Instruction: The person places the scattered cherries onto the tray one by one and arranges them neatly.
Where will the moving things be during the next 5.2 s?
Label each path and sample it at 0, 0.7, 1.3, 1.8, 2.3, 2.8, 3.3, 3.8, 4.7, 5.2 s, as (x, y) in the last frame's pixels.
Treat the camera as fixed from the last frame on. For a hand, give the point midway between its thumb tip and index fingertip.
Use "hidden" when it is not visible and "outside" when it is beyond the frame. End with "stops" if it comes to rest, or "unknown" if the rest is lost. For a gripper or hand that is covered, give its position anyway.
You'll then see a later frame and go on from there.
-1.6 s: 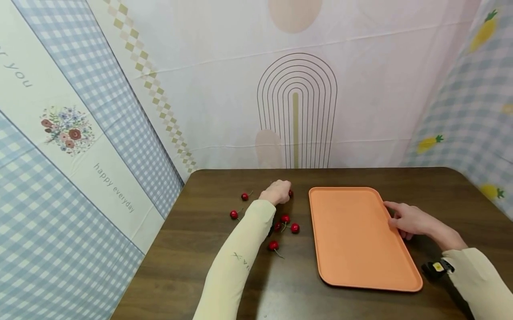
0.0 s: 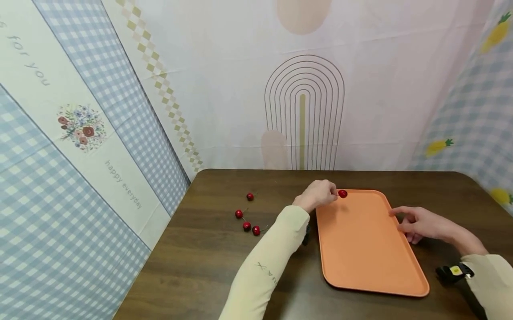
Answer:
red cherry with stem: (343, 194) (370, 209) (374, 213) stops
red cherry with stem: (250, 196) (250, 196) (250, 196) (250, 196) (250, 196) (250, 196) (250, 196) (250, 196) (253, 207) (254, 201)
left hand: (337, 198) (363, 211) (367, 216) (365, 205) (339, 192) (308, 178) (278, 173) (264, 182) (254, 202) (257, 193)

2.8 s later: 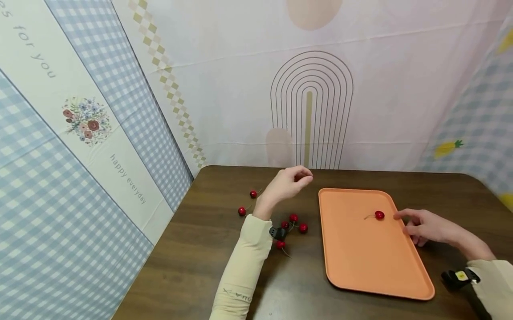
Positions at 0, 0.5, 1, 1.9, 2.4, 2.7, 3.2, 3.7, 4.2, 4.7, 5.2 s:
red cherry with stem: (253, 194) (253, 194) (253, 194) (256, 205) (258, 199) (276, 193) (300, 195) (320, 197) (340, 205) (356, 210) (356, 220)
left hand: (313, 177) (283, 171) (268, 180) (257, 200) (261, 191) (273, 187) (299, 186) (320, 190) (340, 196) (353, 202) (348, 213)

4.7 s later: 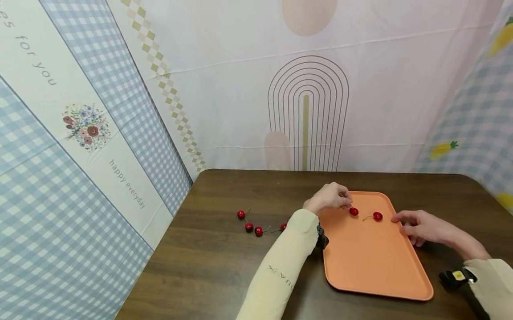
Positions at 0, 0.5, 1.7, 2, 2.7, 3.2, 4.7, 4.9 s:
left hand: (351, 203) (347, 214) (345, 215) (344, 215) (337, 204) (314, 196) (254, 199) (249, 203)

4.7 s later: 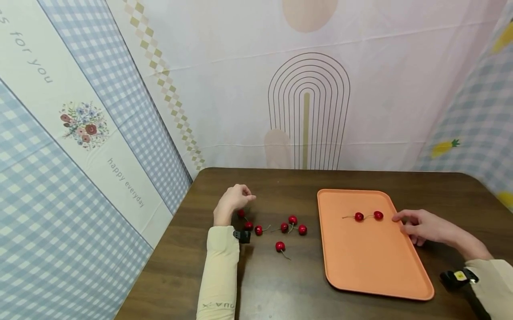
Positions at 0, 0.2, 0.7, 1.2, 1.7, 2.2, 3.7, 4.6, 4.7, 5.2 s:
red cherry with stem: (241, 214) (241, 214) (244, 214) (247, 214) (264, 202) (287, 199) hidden hidden hidden (342, 216)
left hand: (254, 198) (250, 202) (251, 209) (252, 207) (271, 193) (294, 192) (341, 220) (344, 223) (343, 222) (332, 208)

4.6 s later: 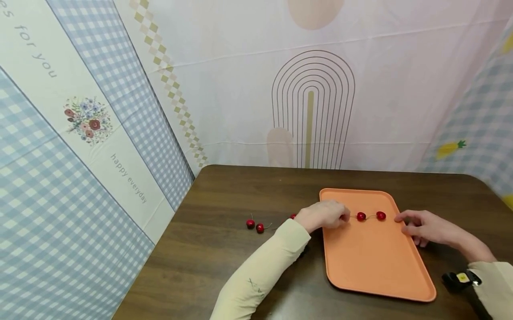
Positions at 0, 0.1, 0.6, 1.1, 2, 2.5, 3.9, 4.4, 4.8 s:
left hand: (346, 223) (345, 222) (334, 208) (312, 203) (261, 202) (252, 211) (252, 218) (243, 217) (243, 222)

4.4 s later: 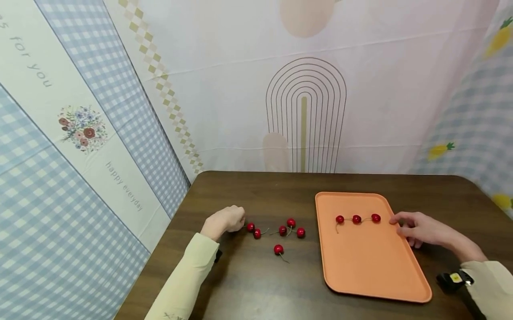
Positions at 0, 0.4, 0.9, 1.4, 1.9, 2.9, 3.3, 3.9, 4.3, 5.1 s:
red cherry with stem: (251, 228) (250, 224) (268, 218) (288, 208) (318, 204) (365, 217) (376, 230) stops
left hand: (239, 221) (240, 227) (256, 218) (277, 209) (305, 204) (352, 219) (360, 227) (368, 233) (369, 235) (372, 236)

